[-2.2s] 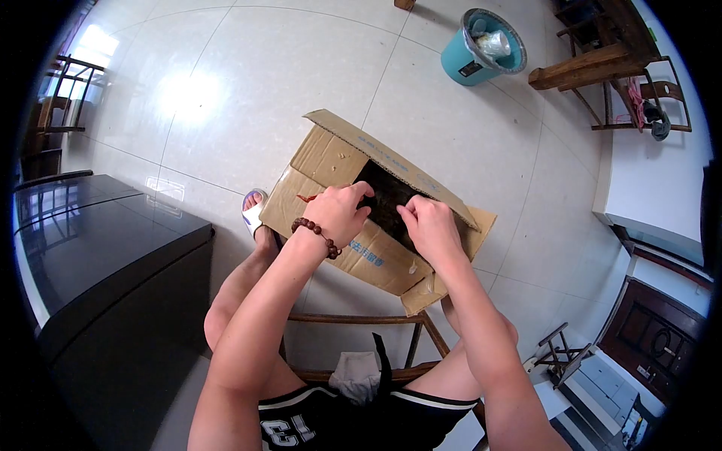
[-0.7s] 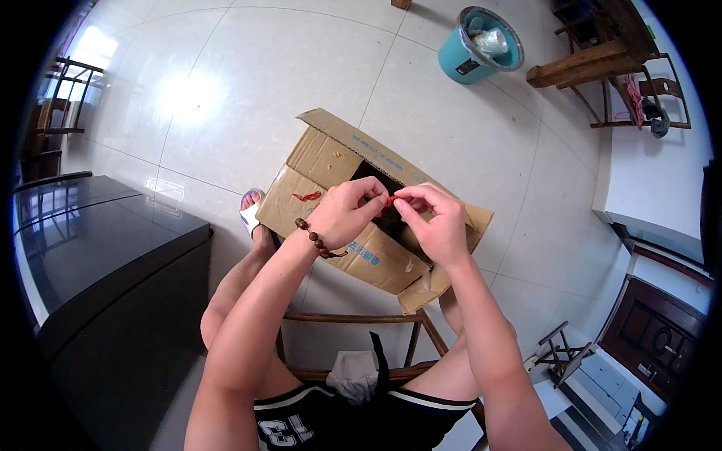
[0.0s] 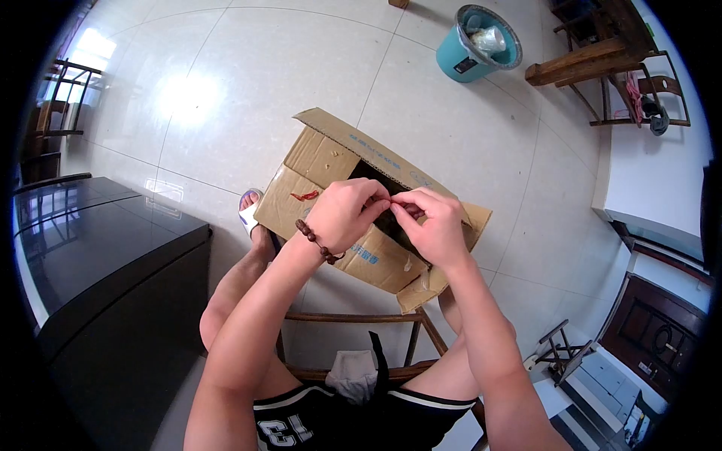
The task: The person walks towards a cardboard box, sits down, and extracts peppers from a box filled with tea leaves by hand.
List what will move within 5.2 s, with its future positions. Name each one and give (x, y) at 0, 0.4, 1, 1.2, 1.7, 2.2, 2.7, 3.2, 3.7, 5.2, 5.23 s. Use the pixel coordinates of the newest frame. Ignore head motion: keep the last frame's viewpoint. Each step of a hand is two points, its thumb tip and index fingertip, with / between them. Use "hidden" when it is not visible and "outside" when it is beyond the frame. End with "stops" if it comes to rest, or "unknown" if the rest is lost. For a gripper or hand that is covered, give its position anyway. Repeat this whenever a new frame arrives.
left hand: (385, 203)/(383, 199) (382, 208)/(380, 206) (379, 204)/(381, 214) (382, 196)/(387, 205) (389, 194)/(395, 200) (389, 198)/(385, 190) (389, 197)/(388, 200) (386, 199)/(383, 205) (378, 204)/(375, 201) stops

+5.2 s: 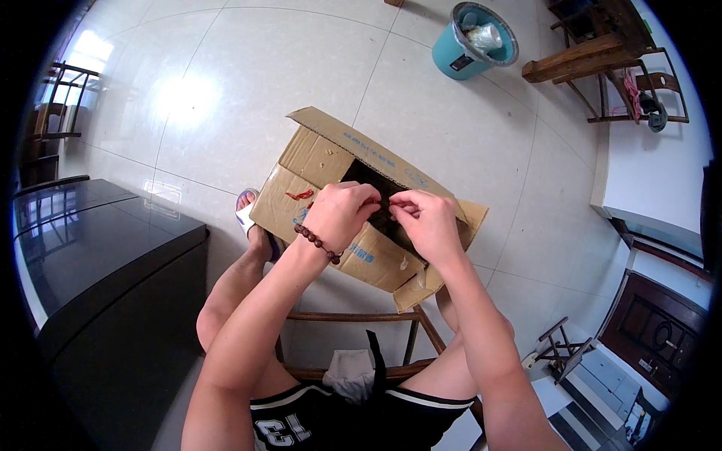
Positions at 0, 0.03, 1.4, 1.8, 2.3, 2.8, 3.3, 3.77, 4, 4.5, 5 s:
left hand: (374, 206)/(373, 197) (374, 206)/(373, 198) (375, 207)/(375, 197) (381, 206)/(378, 196) (375, 203)/(374, 193) (381, 195)/(380, 189) (389, 200)/(389, 190) (387, 198)/(388, 186) (386, 195)/(390, 184) (379, 196)/(379, 186) (384, 196)/(384, 191)
right hand: (395, 207)/(393, 198) (395, 207)/(394, 198) (393, 207)/(392, 201) (395, 207)/(395, 204) (393, 209)/(393, 205) (401, 200)/(393, 199) (402, 200)/(396, 195) (401, 197)/(391, 194) (404, 195)/(397, 189) (392, 207)/(392, 199) (396, 199)/(390, 193)

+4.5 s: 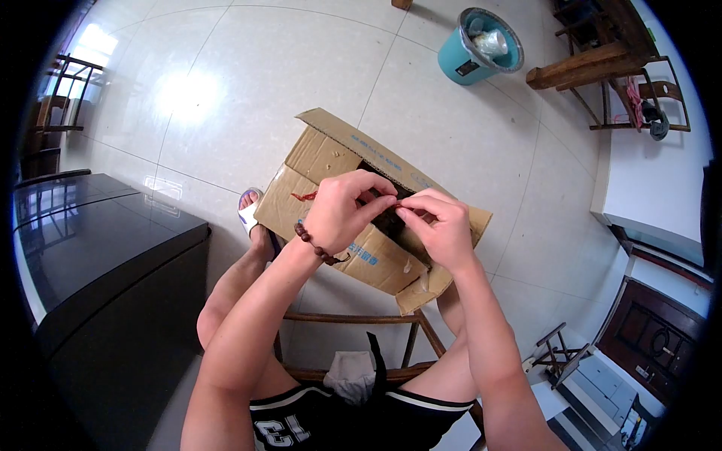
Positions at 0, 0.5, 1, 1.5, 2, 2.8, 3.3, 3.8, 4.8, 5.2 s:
left hand: (387, 199)/(387, 190) (393, 200)/(392, 194) (383, 191)/(381, 182) (373, 191)/(370, 184) (371, 189)/(368, 184) (315, 177)/(316, 172) (357, 199)/(354, 189) (391, 214)/(392, 199) (390, 206)/(389, 191) (390, 204)/(389, 189)
right hand: (400, 211)/(400, 203) (404, 203)/(398, 197) (406, 206)/(408, 203) (395, 213)/(394, 204) (397, 211)/(395, 202) (323, 208)/(319, 205) (381, 207)/(377, 198) (403, 214)/(398, 203) stops

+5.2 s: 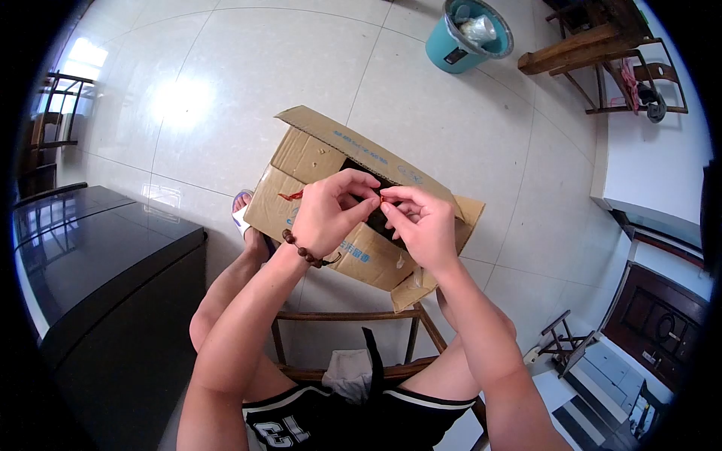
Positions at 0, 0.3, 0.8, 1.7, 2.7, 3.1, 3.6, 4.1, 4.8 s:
right hand: (385, 205)/(383, 194) (385, 201)/(381, 195) (389, 197)/(382, 198) (396, 191)/(393, 194) (389, 199)/(391, 191) stops

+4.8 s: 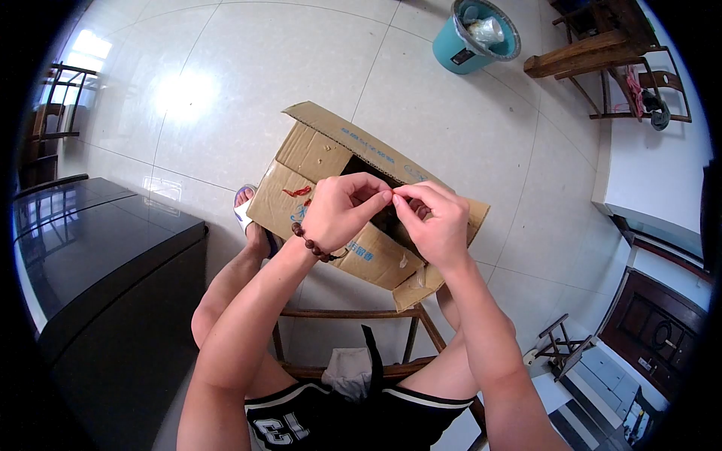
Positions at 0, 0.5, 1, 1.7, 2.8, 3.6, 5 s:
small red chili pepper: (393, 192) (396, 193) (389, 202) (388, 205) (386, 201) (390, 212) (392, 196)
left hand: (386, 194)/(384, 193) (390, 202)/(388, 191) (383, 206)/(382, 197) (382, 209)/(379, 198) (382, 205)/(376, 199) (391, 217)/(381, 208) (387, 191)/(391, 195)
right hand: (397, 196)/(398, 191) (399, 196)/(400, 193) (393, 203)/(396, 200) (391, 206)/(392, 203) (390, 204)/(394, 201) (389, 212)/(392, 214) (393, 205)/(389, 182)

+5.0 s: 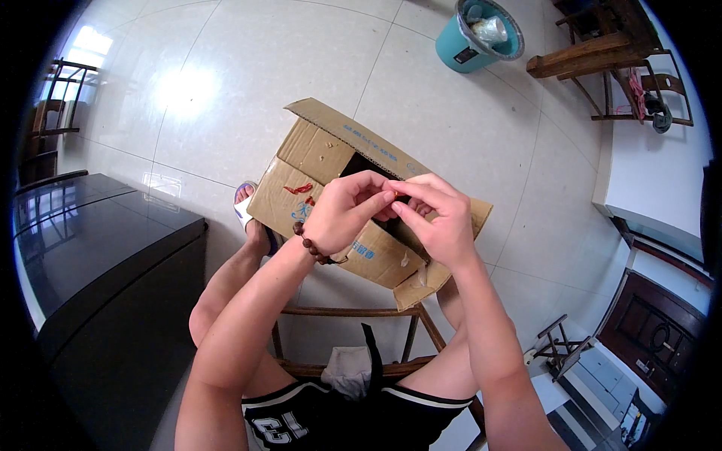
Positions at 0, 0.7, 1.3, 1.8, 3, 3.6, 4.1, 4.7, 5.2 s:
small red chili pepper: (396, 195) (392, 199) (389, 202) (391, 202) (403, 202) (407, 205) (396, 196) stops
left hand: (390, 190)/(394, 193) (367, 194)/(362, 192) (372, 197)/(371, 195) (385, 202)/(381, 199) (391, 207)/(391, 195) (401, 207)/(400, 197) (391, 192)/(391, 198) stops
right hand: (396, 204)/(393, 181) (401, 196)/(410, 205) (391, 205)/(388, 192) (395, 205)/(392, 185) (403, 206)/(409, 197) (406, 205)/(411, 196) (402, 198)/(402, 190) stops

